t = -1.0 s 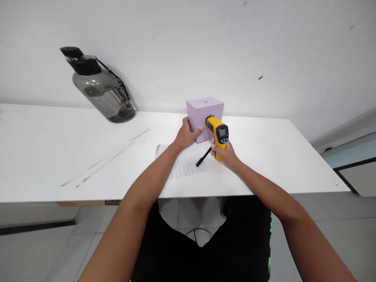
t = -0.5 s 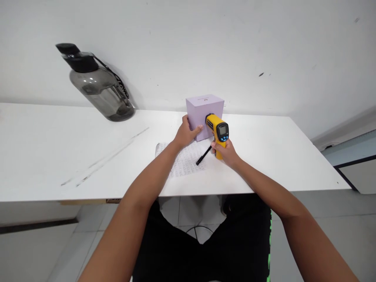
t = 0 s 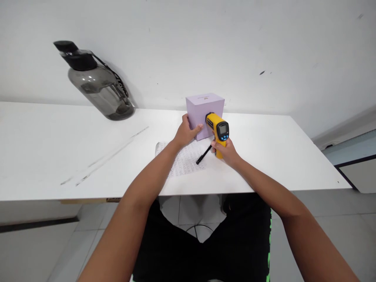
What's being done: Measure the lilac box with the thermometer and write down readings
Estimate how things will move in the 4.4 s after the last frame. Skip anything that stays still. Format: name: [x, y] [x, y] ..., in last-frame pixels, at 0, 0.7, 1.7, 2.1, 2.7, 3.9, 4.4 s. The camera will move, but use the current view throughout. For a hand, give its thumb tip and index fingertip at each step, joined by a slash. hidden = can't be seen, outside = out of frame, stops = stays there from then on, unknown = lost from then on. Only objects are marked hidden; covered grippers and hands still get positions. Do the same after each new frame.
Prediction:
yellow infrared thermometer: [219, 132] [219, 131] [218, 132] [218, 132] [218, 132] [231, 128] [234, 132]
right hand: [207, 141]/[215, 138] [208, 142]/[215, 138] [206, 143]/[213, 138] [206, 142]/[212, 138] [206, 142]/[213, 139] [229, 134]/[234, 126] [205, 154]/[201, 156]

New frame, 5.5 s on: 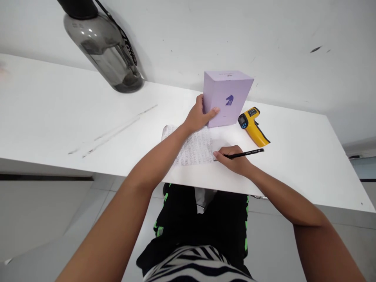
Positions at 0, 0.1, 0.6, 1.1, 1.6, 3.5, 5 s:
lilac box: [226, 98] [227, 97] [226, 97] [226, 97] [226, 97] [221, 91] [219, 92]
black pen: [241, 154] [240, 155] [241, 156] [241, 154] [242, 155] [245, 150] [211, 127]
left hand: [218, 108]/[210, 95] [218, 109]/[210, 95] [217, 108]/[210, 95] [214, 109]/[209, 94] [213, 108]/[208, 96] [216, 110]/[205, 87] [210, 115]/[197, 99]
right hand: [210, 153]/[226, 162] [209, 152]/[227, 161] [210, 152]/[230, 161] [211, 152]/[228, 161] [212, 151]/[230, 160] [220, 141]/[220, 150] [223, 131]/[218, 130]

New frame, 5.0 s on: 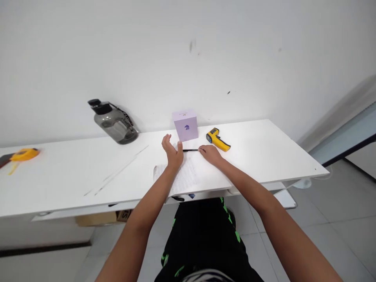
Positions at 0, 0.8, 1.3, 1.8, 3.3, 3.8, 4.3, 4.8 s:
yellow infrared thermometer: [217, 139] [214, 138] [225, 126] [217, 128] [200, 135] [201, 134] stops
left hand: [182, 141]/[173, 134] [175, 133]/[173, 132] [183, 130]/[171, 128] [188, 133]/[176, 128] [191, 136]/[180, 132] [189, 134]/[181, 132] [189, 136]/[181, 132] [192, 138]/[183, 133]
right hand: [199, 149]/[197, 150] [213, 143]/[215, 136] [223, 131]/[225, 127] [210, 129]/[214, 124] [193, 143]/[196, 137] [197, 143]/[197, 137] [197, 146]/[197, 138] [200, 146]/[199, 139]

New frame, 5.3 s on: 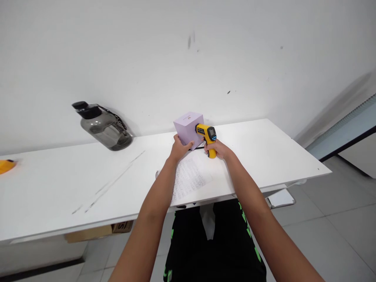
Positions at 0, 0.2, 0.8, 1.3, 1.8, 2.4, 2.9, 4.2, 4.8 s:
lilac box: [189, 129] [190, 130] [188, 129] [189, 129] [190, 130] [191, 130] [190, 128] [189, 127] [204, 130]
yellow infrared thermometer: [208, 138] [208, 138] [208, 138] [219, 128] [220, 128] [217, 128] [219, 127] [223, 138] [223, 138]
black pen: [199, 148] [199, 148] [199, 148] [199, 148] [199, 148] [199, 148] [199, 148] [188, 140] [209, 166]
left hand: [193, 142]/[181, 136] [193, 142]/[182, 136] [191, 139]/[181, 135] [190, 138]/[180, 134] [191, 140]/[180, 134] [192, 142]/[181, 135] [191, 140]/[180, 131] [195, 140]/[182, 130] [209, 145]/[194, 136]
right hand: [205, 149]/[203, 141] [205, 150]/[203, 141] [202, 147]/[200, 140] [210, 139]/[214, 134] [210, 138]/[215, 134] [209, 139]/[213, 134] [214, 134]/[222, 128] [201, 143]/[199, 142] [208, 163]/[202, 150]

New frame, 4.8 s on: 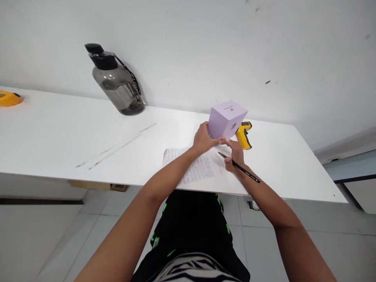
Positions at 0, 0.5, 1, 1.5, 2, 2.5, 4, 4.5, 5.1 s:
black pen: [239, 167] [236, 159] [226, 155] [224, 155] [223, 154] [217, 154] [238, 158] [232, 160] [239, 169]
left hand: [225, 138]/[210, 123] [210, 124]/[201, 120] [198, 119]/[204, 122] [200, 119]/[207, 122] [203, 121]/[208, 125] [205, 121]/[209, 126] [219, 139]/[209, 125] [219, 142]/[202, 119] [215, 143]/[205, 123]
right hand: [222, 157]/[215, 141] [223, 147]/[211, 151] [208, 150]/[214, 159] [206, 151]/[217, 161] [208, 151]/[220, 160] [208, 149]/[219, 159] [219, 140]/[221, 147] [230, 147]/[225, 138] [237, 139]/[244, 137]

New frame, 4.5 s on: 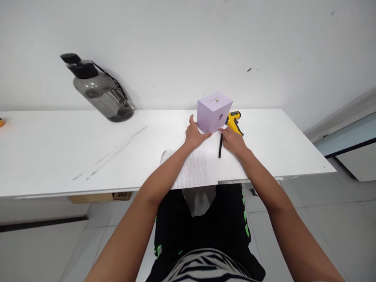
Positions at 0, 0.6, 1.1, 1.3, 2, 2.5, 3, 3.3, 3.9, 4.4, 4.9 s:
lilac box: [214, 112] [211, 114] [207, 115] [199, 110] [202, 114] [204, 113] [204, 114] [206, 115] stops
yellow infrared thermometer: [234, 122] [234, 122] [232, 119] [237, 116] [233, 113] [235, 122] [227, 126] stops
black pen: [221, 144] [226, 150] stops
left hand: [212, 134]/[193, 114] [208, 135]/[196, 117] [208, 131]/[193, 119] [204, 125]/[189, 117] [205, 125]/[190, 117] [206, 126]/[191, 116] [206, 127]/[191, 116] [207, 128]/[193, 117] stops
right hand: [223, 136]/[217, 130] [229, 129]/[236, 125] [229, 126]/[231, 120] [234, 121]/[232, 119] [225, 129]/[234, 115] [224, 130]/[222, 124] [215, 135]/[216, 129] [216, 135]/[216, 130] stops

